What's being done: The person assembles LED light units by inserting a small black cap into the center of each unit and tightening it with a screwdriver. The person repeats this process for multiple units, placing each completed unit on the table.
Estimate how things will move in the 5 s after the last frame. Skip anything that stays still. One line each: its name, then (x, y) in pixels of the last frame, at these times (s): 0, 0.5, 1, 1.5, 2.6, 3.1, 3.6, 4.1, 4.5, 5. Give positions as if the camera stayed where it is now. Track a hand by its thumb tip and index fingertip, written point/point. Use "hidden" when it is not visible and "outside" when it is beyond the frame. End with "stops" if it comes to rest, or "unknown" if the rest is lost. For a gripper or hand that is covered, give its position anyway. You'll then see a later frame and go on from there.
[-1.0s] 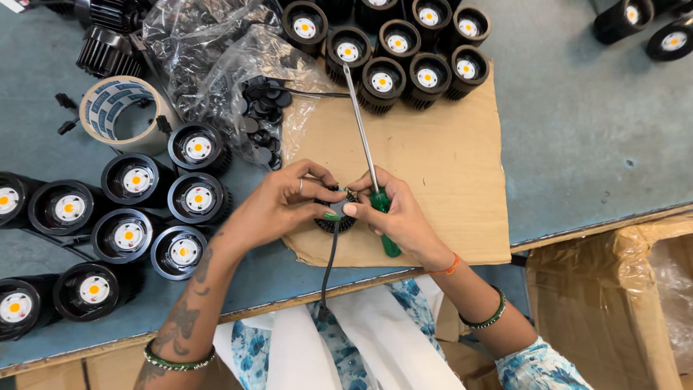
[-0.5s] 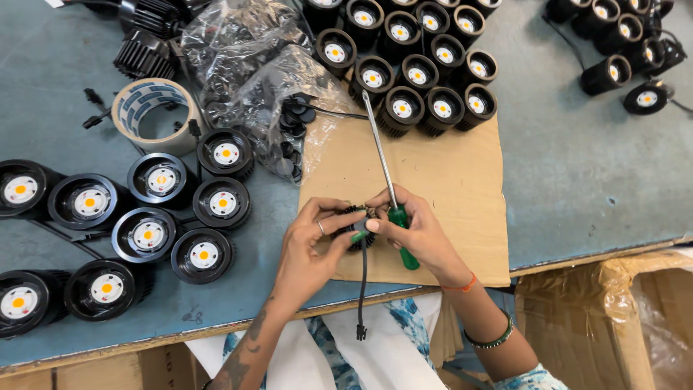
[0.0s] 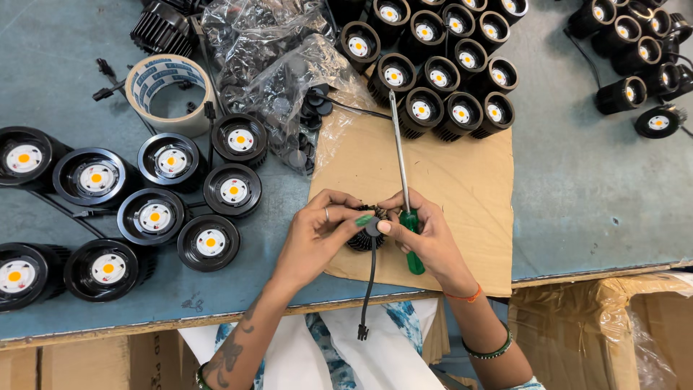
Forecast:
green-handled screwdriver: (405, 190) (406, 188) (416, 205) (423, 243) (423, 197) (429, 189) (503, 201) (519, 218) (516, 215) (529, 215)
left hand: (360, 224)/(369, 213) (362, 228)/(375, 212) (366, 232)/(373, 213) (370, 238)/(374, 221) (379, 233)/(379, 220) (374, 238)/(379, 218) (376, 242)/(381, 218) (374, 242)/(382, 217) (378, 241)/(384, 217) (382, 242)/(384, 218)
right hand: (380, 226)/(384, 209) (382, 225)/(383, 209) (387, 230)/(391, 215) (381, 263)/(397, 259) (400, 223)/(401, 205) (400, 227)/(406, 211) (468, 199)/(453, 221) (463, 212)/(440, 234) (457, 210)/(438, 240) (482, 216)/(463, 237)

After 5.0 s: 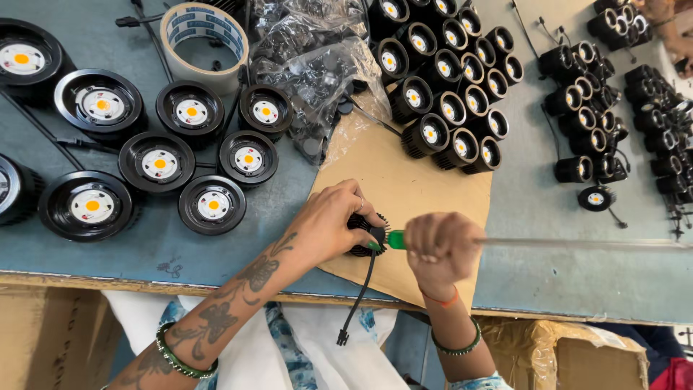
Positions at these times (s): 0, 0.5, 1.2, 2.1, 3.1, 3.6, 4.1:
green-handled screwdriver: (520, 243) (523, 257) (555, 271) (474, 192) (425, 217) stops
small round black cap: (377, 234) (379, 234) (381, 233) (375, 226) (363, 212) (356, 205) (356, 205)
left hand: (372, 246)/(380, 224) (371, 243)/(380, 224) (371, 240)/(379, 224) (364, 235)/(376, 217) (345, 214)/(346, 209) (371, 255)/(368, 211) (366, 266)/(372, 210)
right hand: (476, 237)/(453, 254) (491, 259)/(460, 257) (521, 242)/(485, 263) (460, 200)/(456, 218) (398, 218)/(393, 211) (403, 237)/(402, 226) (387, 257)/(388, 235)

